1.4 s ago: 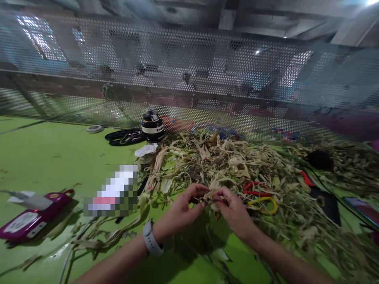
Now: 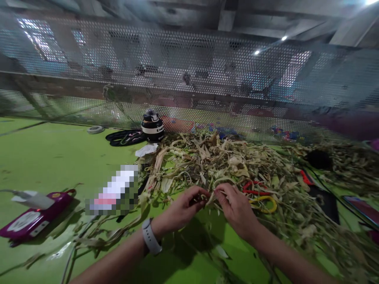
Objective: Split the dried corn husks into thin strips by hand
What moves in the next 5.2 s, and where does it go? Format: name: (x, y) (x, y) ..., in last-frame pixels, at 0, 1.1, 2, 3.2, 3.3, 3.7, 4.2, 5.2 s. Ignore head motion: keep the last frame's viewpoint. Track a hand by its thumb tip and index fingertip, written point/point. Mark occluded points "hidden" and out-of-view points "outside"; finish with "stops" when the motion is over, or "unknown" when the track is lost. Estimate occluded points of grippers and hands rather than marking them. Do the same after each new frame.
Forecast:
dried corn husk piece: (211, 197) (205, 199) (207, 203) (209, 206) (209, 206) (212, 210) (213, 213) (211, 218)
left hand: (208, 202)/(212, 199) (210, 201)/(205, 197) (202, 207)/(204, 210) (204, 213)/(210, 211) (205, 215)/(209, 211) (215, 220)/(219, 211) (221, 215)/(215, 229) (221, 227)/(211, 239)
right hand: (218, 192)/(215, 193) (211, 204)/(206, 196) (213, 198)/(213, 191) (212, 204)/(211, 207) (211, 203)/(211, 206) (214, 193)/(215, 197) (216, 190)/(215, 198) (205, 201)/(207, 206)

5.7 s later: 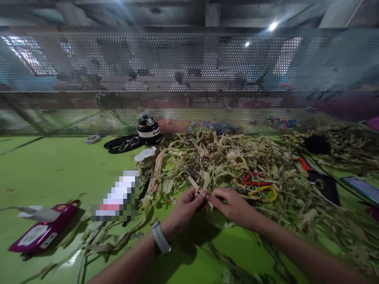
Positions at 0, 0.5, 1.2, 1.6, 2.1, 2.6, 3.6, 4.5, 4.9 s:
dried corn husk piece: (204, 194) (204, 190) (204, 192) (203, 192) (203, 194) (215, 207) (215, 209) (208, 195) (206, 193)
left hand: (210, 194)/(206, 199) (202, 186)/(201, 196) (207, 190)/(211, 188) (204, 187)/(203, 189) (204, 189)/(201, 190) (217, 218)/(215, 221) (218, 207)/(217, 217) (210, 197)/(209, 190) (206, 195)/(204, 191)
right hand: (207, 198)/(213, 208) (213, 191)/(219, 203) (205, 207)/(209, 216) (210, 207)/(211, 207) (208, 204)/(213, 211) (209, 200)/(214, 198) (218, 188)/(227, 202) (204, 220)/(205, 219) (204, 212)/(212, 217)

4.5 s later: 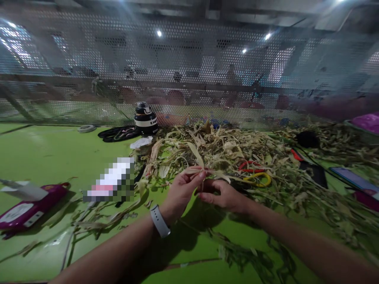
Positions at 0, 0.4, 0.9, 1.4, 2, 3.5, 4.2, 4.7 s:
left hand: (207, 173)/(206, 169) (204, 171)/(201, 169) (206, 170)/(203, 174) (205, 172)/(204, 177) (204, 170)/(201, 172) (209, 178)/(211, 166) (211, 180)/(213, 177) (213, 184)/(211, 190)
right hand: (200, 196)/(202, 197) (201, 188)/(208, 195) (207, 177)/(214, 187) (208, 185)/(203, 181) (212, 182)/(212, 186) (211, 179)/(211, 179) (212, 175)/(208, 176) (211, 175)/(212, 180)

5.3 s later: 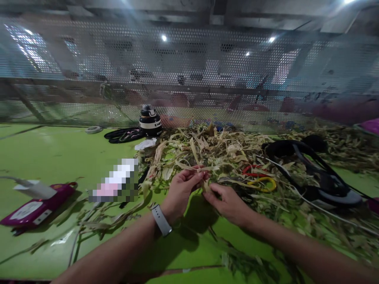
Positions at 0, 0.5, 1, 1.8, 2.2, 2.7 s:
dried corn husk piece: (205, 177) (211, 179) (208, 177) (209, 180) (210, 183) (210, 178)
left hand: (206, 173)/(203, 167) (210, 184)/(214, 181) (210, 176)/(209, 179) (210, 187)/(215, 187) (211, 182)/(212, 181) (214, 182)/(213, 181)
right hand: (202, 194)/(209, 204) (214, 177)/(217, 181) (210, 180)/(214, 168) (215, 185)/(210, 185) (213, 181)/(212, 184) (215, 179)/(214, 174)

